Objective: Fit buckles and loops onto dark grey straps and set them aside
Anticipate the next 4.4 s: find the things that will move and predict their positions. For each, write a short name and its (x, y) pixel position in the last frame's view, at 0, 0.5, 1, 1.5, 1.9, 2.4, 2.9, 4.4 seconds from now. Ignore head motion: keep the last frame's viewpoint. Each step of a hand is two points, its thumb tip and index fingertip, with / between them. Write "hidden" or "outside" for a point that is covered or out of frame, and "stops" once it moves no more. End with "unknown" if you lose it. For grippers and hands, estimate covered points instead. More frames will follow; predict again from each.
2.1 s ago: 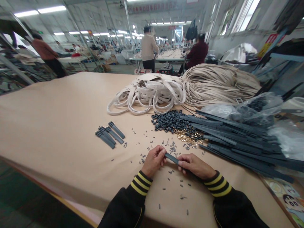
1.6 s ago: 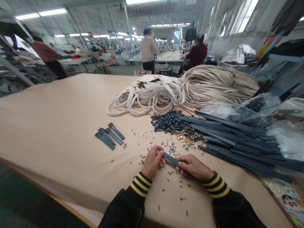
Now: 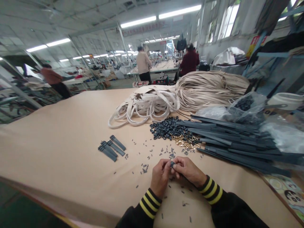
dark grey strap: (174, 167) (175, 170) (181, 172) (178, 174) (179, 176) (180, 169) (179, 160) (190, 149)
left hand: (170, 163)/(171, 163) (170, 165)/(172, 169) (162, 162)/(163, 159) (165, 159)/(165, 161) (165, 162)/(167, 164) (156, 140)/(158, 139) (166, 153)/(166, 155) (179, 142)/(181, 143)
right hand: (172, 166)/(173, 168) (172, 169)/(171, 172) (173, 164)/(172, 166) (171, 169)/(170, 171) (170, 168)/(172, 174) (173, 161)/(175, 168) (176, 158)/(179, 165) (190, 147)/(189, 153)

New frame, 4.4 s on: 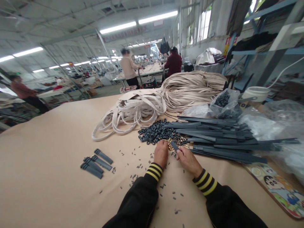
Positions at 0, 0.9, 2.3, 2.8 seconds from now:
dark grey strap: (179, 152) (169, 162) (164, 168) (159, 170)
small dark grey loop: hidden (164, 158) (162, 166) hidden
gold metal buckle: (169, 145) (161, 166) (155, 162) (164, 171)
left hand: (168, 146)/(171, 147) (163, 162)/(165, 168) (154, 162)/(154, 162) (166, 170)/(164, 170)
right hand: (178, 150)/(178, 156) (165, 167)/(166, 168) (165, 168)/(163, 169) (164, 172)/(165, 171)

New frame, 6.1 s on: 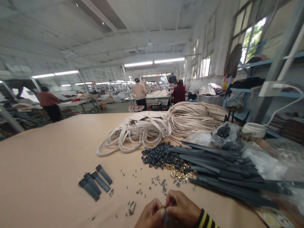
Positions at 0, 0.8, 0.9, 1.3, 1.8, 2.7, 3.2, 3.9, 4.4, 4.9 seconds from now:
dark grey strap: (166, 217) (169, 206) (175, 203) (170, 201) (167, 197) (177, 194) (174, 197) (172, 207) (169, 205) (136, 179)
small dark grey loop: hidden hidden hidden hidden hidden hidden (167, 199) (168, 206) (144, 187) (127, 174)
small dark grey loop: hidden hidden hidden (163, 165) (168, 196) (163, 200) (173, 197) (171, 207) (148, 189) (132, 177)
left hand: (164, 209)/(162, 212) (165, 198)/(164, 205) (164, 197)/(163, 205) (162, 195)/(161, 202) (160, 192)/(159, 199) (161, 195)/(163, 204) (164, 197)/(162, 204) (166, 201)/(164, 208) (167, 202)/(166, 211) (129, 171)/(126, 173)
right hand: (167, 212)/(168, 208) (170, 204)/(172, 207) (168, 191)/(169, 194) (162, 167)/(161, 168) (167, 196)/(168, 196) (163, 198)/(163, 199) (177, 189)/(174, 186) (172, 208)/(177, 219) (168, 206)/(174, 217) (181, 192)/(182, 198)

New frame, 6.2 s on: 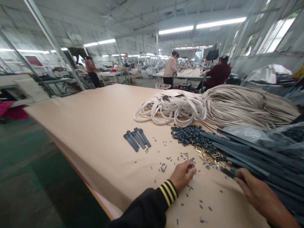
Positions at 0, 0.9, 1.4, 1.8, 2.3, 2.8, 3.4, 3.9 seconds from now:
dark grey strap: (235, 177) (196, 175) (197, 176) (198, 176) (199, 178) (197, 173) (200, 180) (205, 185)
left hand: (196, 171)/(196, 169) (191, 163)/(189, 166) (192, 167)/(193, 171) (186, 159)/(186, 165) (185, 159)/(186, 170) (187, 160)/(186, 164) (187, 161)/(186, 171) (188, 162)/(187, 169)
right hand: (234, 180)/(236, 182) (195, 174)/(194, 175) (194, 172)/(193, 173) (195, 172)/(193, 173) (197, 174)/(192, 175) (195, 174)/(192, 170) (196, 171)/(195, 181) (199, 179)/(196, 183)

